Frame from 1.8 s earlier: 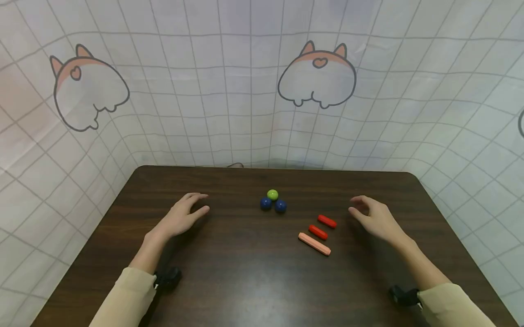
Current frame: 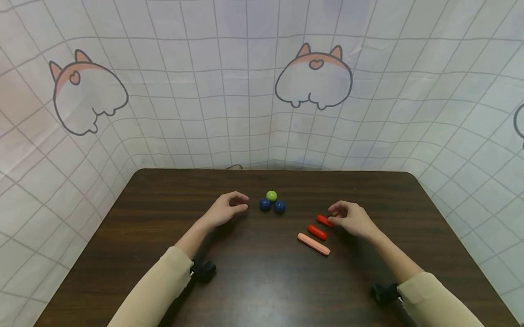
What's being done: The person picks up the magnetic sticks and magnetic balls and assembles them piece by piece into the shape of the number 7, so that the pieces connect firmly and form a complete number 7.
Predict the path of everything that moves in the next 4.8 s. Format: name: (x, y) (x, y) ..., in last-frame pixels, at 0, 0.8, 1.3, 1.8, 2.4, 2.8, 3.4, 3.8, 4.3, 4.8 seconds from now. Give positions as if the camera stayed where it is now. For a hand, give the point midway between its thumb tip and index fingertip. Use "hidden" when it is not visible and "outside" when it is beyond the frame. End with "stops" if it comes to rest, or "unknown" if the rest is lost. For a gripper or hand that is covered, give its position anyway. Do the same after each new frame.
short red magnetic stick: (326, 221) (326, 221) (325, 220) (325, 221) (326, 219) (326, 218) (323, 215) (317, 213) (308, 213) (302, 213)
left hand: (248, 201) (260, 199) (265, 200) (266, 200) (266, 200) (265, 202) (263, 205) stops
right hand: (325, 213) (322, 215) (322, 216) (322, 217) (322, 218) (322, 217) (318, 213) (313, 213) (305, 212) (299, 212)

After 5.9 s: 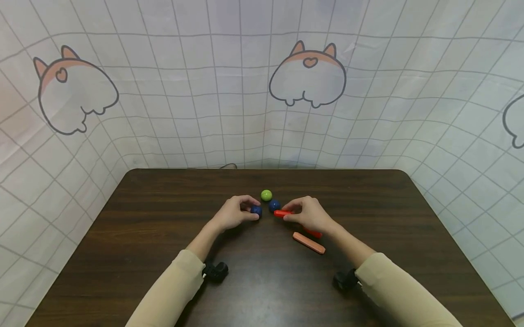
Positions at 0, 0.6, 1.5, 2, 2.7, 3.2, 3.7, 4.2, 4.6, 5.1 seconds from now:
short red magnetic stick: (283, 213) (278, 215) (273, 216) (273, 216) (272, 216) (270, 216) (267, 216) stops
right hand: (281, 213) (276, 215) (272, 215) (273, 214) (277, 208) (278, 201) (275, 198) (272, 201) stops

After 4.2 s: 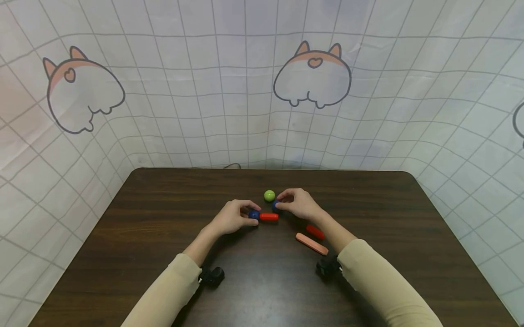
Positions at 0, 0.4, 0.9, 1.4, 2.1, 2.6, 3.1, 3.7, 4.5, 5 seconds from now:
left hand: (260, 214) (260, 214) (259, 214) (258, 214) (260, 212) (261, 210) (261, 209) (262, 207) (266, 205) (269, 206)

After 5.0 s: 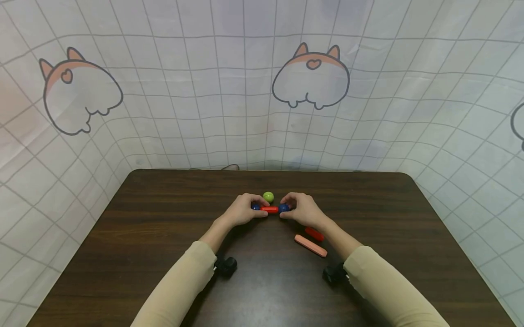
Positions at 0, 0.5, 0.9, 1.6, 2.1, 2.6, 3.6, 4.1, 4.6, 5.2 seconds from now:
short red magnetic stick: (314, 234) (314, 234) (314, 234) (314, 234) (314, 234) (315, 234) (314, 232) (314, 227) (310, 225) (297, 223)
right hand: (279, 208) (282, 207) (289, 208) (301, 217) (308, 225) (310, 231) (310, 230) (310, 225) (305, 223) (294, 222)

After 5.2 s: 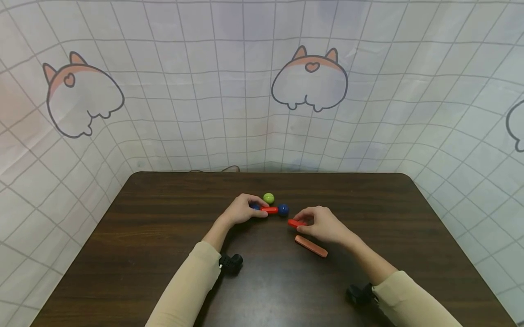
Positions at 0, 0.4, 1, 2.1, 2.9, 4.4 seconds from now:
short red magnetic stick: (297, 224) (287, 226) (277, 232) (269, 242) (269, 243) (267, 246)
right hand: (294, 223) (285, 225) (274, 230) (267, 239) (268, 242) (278, 238)

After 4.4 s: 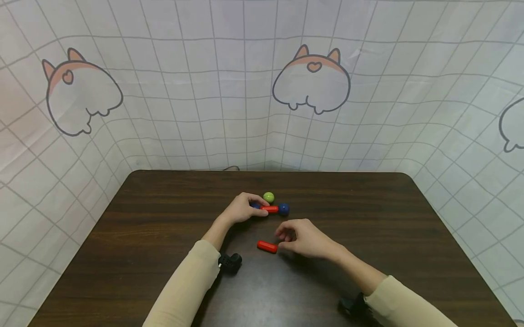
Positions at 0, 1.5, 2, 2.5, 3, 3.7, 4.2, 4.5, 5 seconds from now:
long peach magnetic stick: (312, 250) (312, 250) (309, 247) (309, 248) (307, 246) (302, 240) (297, 237) (294, 236) (289, 234)
right hand: (277, 239) (301, 238) (301, 242) (300, 243) (301, 239) (294, 233) (290, 229) (289, 228) (285, 225)

